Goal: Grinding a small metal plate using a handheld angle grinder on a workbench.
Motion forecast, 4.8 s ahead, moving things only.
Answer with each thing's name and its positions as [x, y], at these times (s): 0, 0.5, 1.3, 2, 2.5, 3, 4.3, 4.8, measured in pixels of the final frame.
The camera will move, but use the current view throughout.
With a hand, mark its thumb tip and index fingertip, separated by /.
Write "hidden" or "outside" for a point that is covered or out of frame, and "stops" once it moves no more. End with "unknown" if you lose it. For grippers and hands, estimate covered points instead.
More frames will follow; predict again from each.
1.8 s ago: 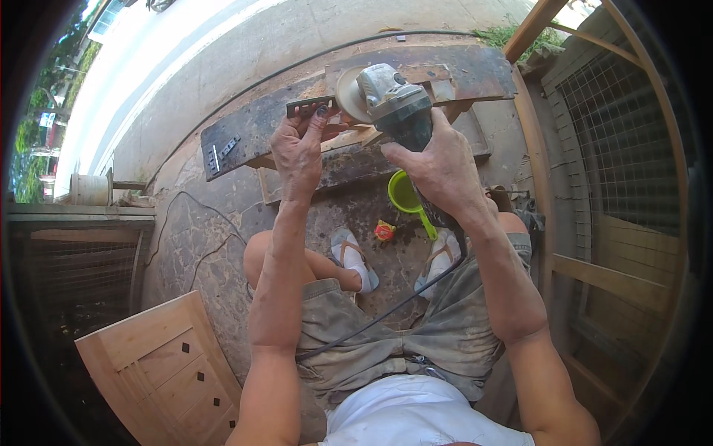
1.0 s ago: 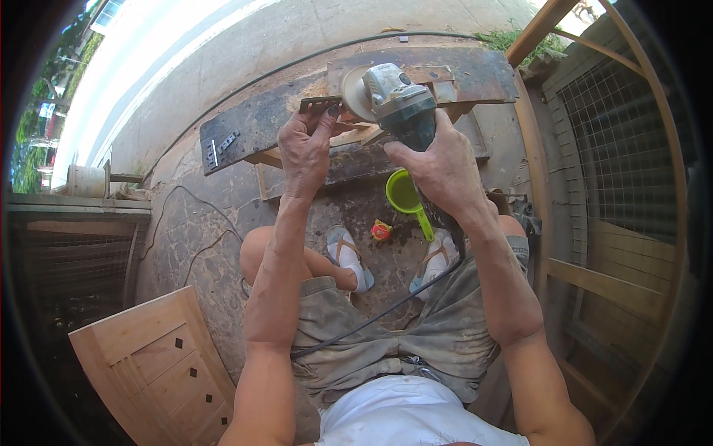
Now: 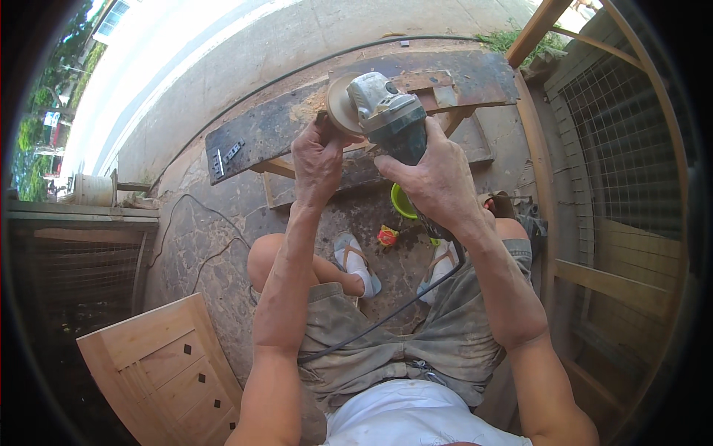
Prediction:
angle grinder: [401, 130] [400, 130] [408, 128] [410, 127] [408, 128] [402, 129] [447, 119] [484, 117]
small dark metal plate with holes: [324, 119] [325, 120] [326, 116] [318, 113] [324, 115] [329, 122] [308, 113] [400, 179]
left hand: [343, 123]/[349, 115] [347, 123]/[353, 114] [341, 120]/[345, 112] [330, 116]/[330, 109] [338, 117]/[340, 110] [351, 125]/[355, 116] [308, 120]/[319, 106] [403, 193]/[395, 193]
right hand: [386, 160]/[411, 135] [384, 159]/[409, 135] [393, 156]/[417, 133] [396, 153]/[421, 132] [393, 155]/[420, 132] [388, 160]/[411, 133] [428, 135]/[447, 123] [465, 121]/[471, 115]

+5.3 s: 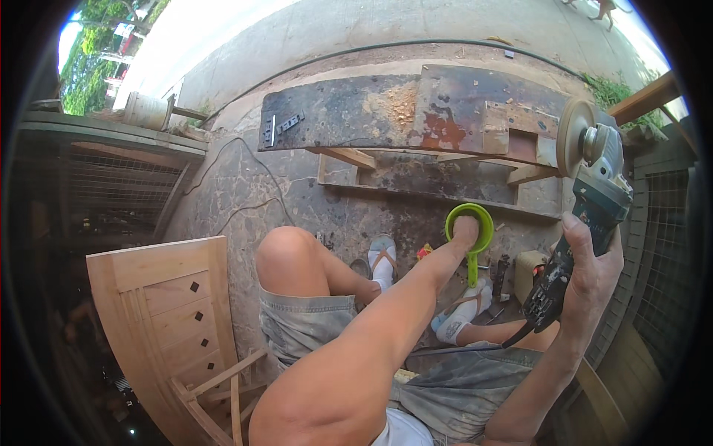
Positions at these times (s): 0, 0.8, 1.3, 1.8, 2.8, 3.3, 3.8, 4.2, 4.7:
angle grinder: [593, 212] [544, 189] [482, 178] [478, 182] stops
small dark metal plate with holes: [436, 186] [353, 127] [360, 121] [371, 122] [385, 128] stops
left hand: [475, 230]/[472, 231] [362, 136]/[374, 125] [372, 128]/[382, 118] [382, 130]/[390, 118] [406, 139]/[415, 130] [414, 144]/[426, 136] [415, 145]/[425, 136] [414, 146]/[424, 134] [404, 139]/[414, 128]
right hand: [575, 209]/[586, 197] [513, 198]/[531, 178] [455, 203]/[496, 181] [450, 214]/[492, 184] [449, 217]/[489, 188] [445, 220]/[486, 191] stops

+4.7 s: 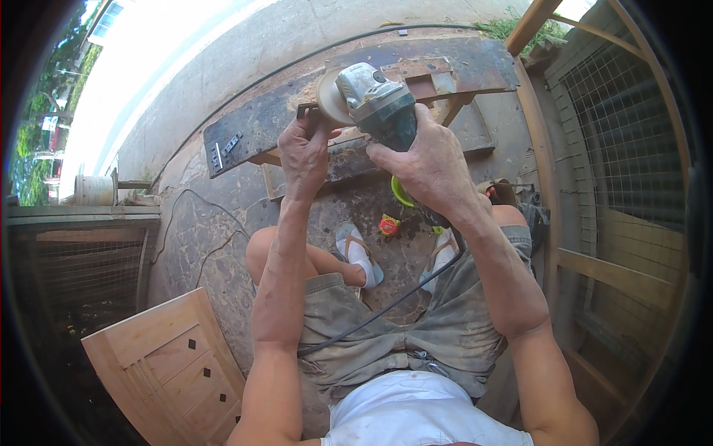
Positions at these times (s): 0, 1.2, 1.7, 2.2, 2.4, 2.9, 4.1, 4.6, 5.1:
angle grinder: [389, 119] [398, 116] [400, 116] [395, 118] [399, 117] [394, 118] [427, 105] [440, 105] [444, 103]
small dark metal plate with holes: [311, 110] [307, 108] [310, 109] [315, 110] [317, 109] [321, 115] [297, 105] stops
left hand: [327, 112]/[333, 103] [319, 110]/[321, 102] [323, 111]/[325, 103] [332, 112]/[338, 105] [335, 112]/[341, 104] [343, 114]/[351, 110] [303, 105]/[309, 98] [289, 107]/[295, 90] [291, 106]/[301, 94]
right hand: [377, 151]/[403, 122] [384, 145]/[411, 120] [387, 144]/[412, 119] [382, 146]/[406, 121] [387, 146]/[412, 120] [380, 148]/[406, 122] [410, 129]/[432, 112] [422, 122]/[438, 105] [426, 120]/[440, 105]

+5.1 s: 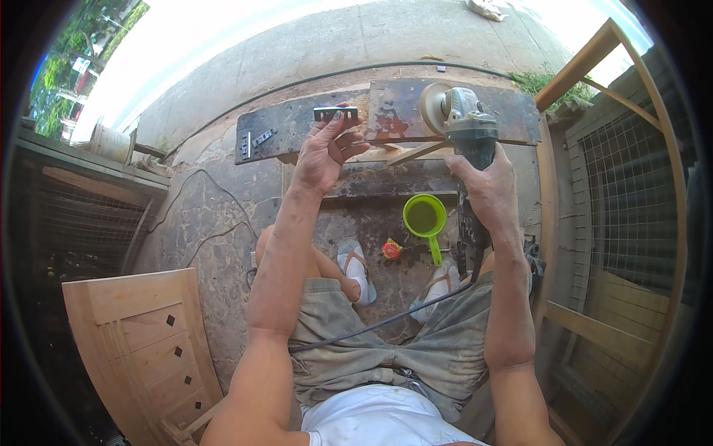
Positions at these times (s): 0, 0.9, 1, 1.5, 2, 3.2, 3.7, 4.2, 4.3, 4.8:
angle grinder: [472, 146] [509, 158] [509, 156] [499, 144] [470, 138] [427, 144] stops
small dark metal plate with holes: [335, 114] hidden hidden hidden [343, 121] [348, 115] [348, 117] [350, 117] [351, 117] [356, 120]
left hand: [334, 116]/[345, 107] [428, 217]/[422, 214] [427, 218]/[426, 217] [418, 219]/[416, 219] [350, 128]/[357, 123] [358, 120]/[360, 115] [359, 122]/[361, 116] [358, 121]/[361, 116] [361, 122]/[363, 116] [372, 126]/[375, 119]
right hand: [454, 158]/[468, 147] [491, 156]/[497, 150] [489, 155]/[496, 152] [480, 144]/[487, 144] [450, 145]/[462, 138] [412, 164]/[440, 148] stops

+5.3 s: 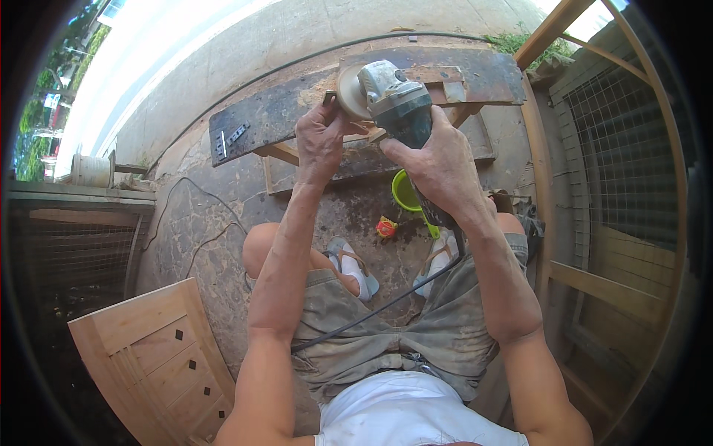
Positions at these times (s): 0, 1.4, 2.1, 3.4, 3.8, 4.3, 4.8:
angle grinder: [405, 116] [418, 120] [407, 116] [441, 111] [436, 116] [440, 107] [432, 111]
small dark metal plate with holes: [330, 100] [329, 96] [330, 101] [320, 98] [322, 128] [317, 109] [345, 106]
left hand: [347, 104]/[356, 99] [340, 100]/[343, 92] [349, 106]/[357, 97] [327, 100]/[331, 96] [321, 125]/[308, 110] [305, 105]/[310, 102] [329, 106]/[331, 101]
right hand: [392, 145]/[418, 121] [405, 144]/[431, 126] [393, 144]/[417, 121] [425, 130]/[449, 118] [421, 136]/[442, 121] [423, 126]/[447, 112] [416, 130]/[443, 116]

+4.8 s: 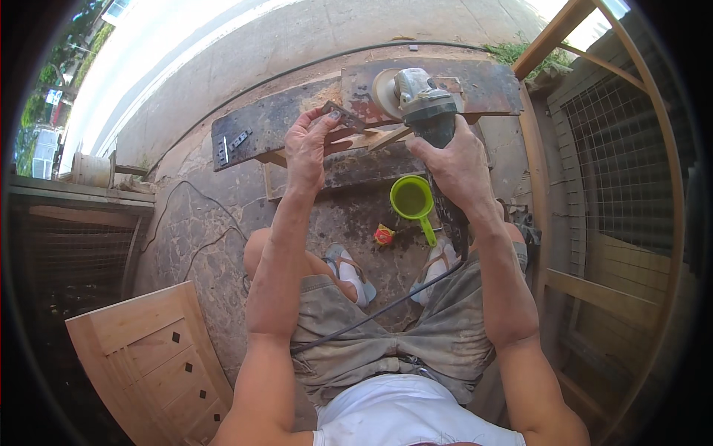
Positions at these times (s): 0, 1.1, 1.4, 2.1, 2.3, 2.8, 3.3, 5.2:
angle grinder: [430, 122] [406, 129] [410, 128] [419, 127] [428, 119] [442, 117] [449, 117] [496, 125]
small dark metal plate with holes: [345, 116] [357, 122] [345, 116] [317, 106] [323, 115] [321, 112] [311, 107] hidden
left hand: [330, 115]/[332, 110] [338, 116]/[353, 115] [324, 112]/[338, 111] [296, 109]/[307, 106] [310, 113]/[317, 110] [307, 116]/[321, 112] [314, 106]/[316, 100] [410, 201]/[407, 199]
right hand: [414, 141]/[441, 127] [393, 153]/[421, 133] unknown

